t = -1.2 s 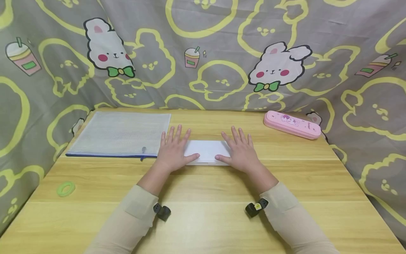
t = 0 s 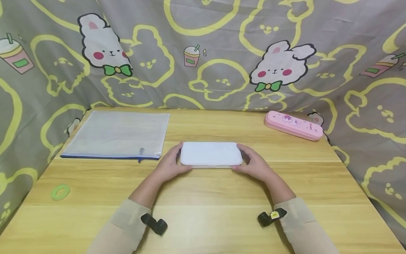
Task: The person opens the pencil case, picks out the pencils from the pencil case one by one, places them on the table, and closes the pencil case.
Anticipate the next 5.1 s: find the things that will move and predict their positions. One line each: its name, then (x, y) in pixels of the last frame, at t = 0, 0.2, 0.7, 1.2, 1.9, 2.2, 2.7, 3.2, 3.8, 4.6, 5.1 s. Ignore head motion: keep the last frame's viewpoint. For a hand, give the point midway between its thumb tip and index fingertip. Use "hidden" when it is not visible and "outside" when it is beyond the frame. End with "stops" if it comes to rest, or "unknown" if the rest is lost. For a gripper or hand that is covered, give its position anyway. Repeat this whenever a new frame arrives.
dark blue pencil: hidden hidden hidden hidden hidden hidden hidden hidden (208, 150) (215, 148) (263, 149)
right hand: (236, 157) (236, 156) (238, 151) (240, 136) (241, 126) (240, 126) (239, 126) (237, 138) (226, 154) (235, 154) (280, 155)

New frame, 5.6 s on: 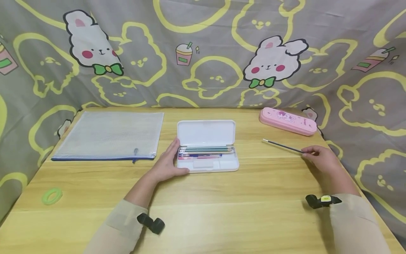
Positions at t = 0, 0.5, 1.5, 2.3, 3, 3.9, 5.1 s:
yellow pencil: hidden hidden hidden (205, 150) (204, 148) (254, 145) (284, 152)
right hand: (303, 153) (305, 154) (245, 151) (224, 153) (224, 151) (271, 150) (301, 156)

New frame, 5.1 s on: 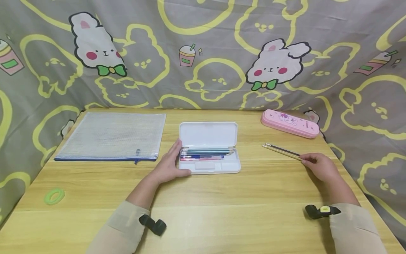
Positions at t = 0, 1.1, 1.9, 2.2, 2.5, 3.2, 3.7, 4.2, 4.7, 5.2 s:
teal green pencil: hidden hidden (204, 151) (204, 151) (205, 151) (205, 150) (217, 151) (261, 151) (284, 158) (287, 158)
right hand: (303, 159) (255, 151) (227, 154) (226, 154) (227, 154) (225, 154) (240, 152) (283, 156) (305, 164) (307, 165)

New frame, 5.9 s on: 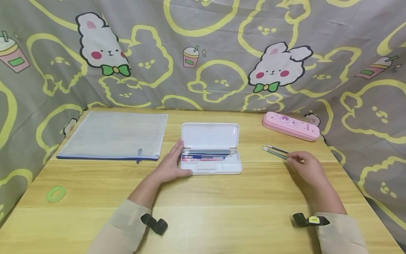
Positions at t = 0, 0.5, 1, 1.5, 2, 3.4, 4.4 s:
teal green pencil: hidden hidden (208, 153) (208, 153) (208, 152) (282, 159) (288, 162)
right hand: (290, 158) (246, 153) (228, 154) (225, 155) (225, 155) (299, 166) (304, 169)

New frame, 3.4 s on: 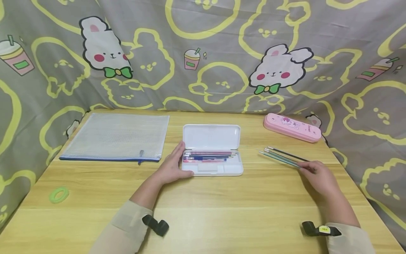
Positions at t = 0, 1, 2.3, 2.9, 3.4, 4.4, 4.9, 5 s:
teal green pencil: (284, 161) (289, 164) (292, 166) stops
right hand: (301, 167) (306, 170) (231, 157) (226, 157) stops

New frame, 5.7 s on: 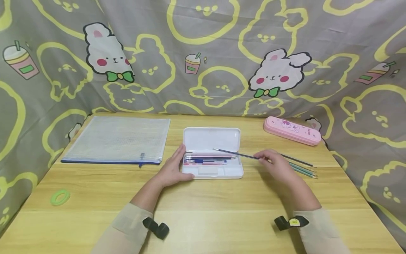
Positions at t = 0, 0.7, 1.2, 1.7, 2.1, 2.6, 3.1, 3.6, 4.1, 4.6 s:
dark blue pencil: (239, 154) (285, 165) (290, 170) stops
right hand: (259, 159) (304, 173) (311, 178) (311, 177) (294, 168) (254, 158) (231, 160) (228, 160) (227, 161) (229, 158)

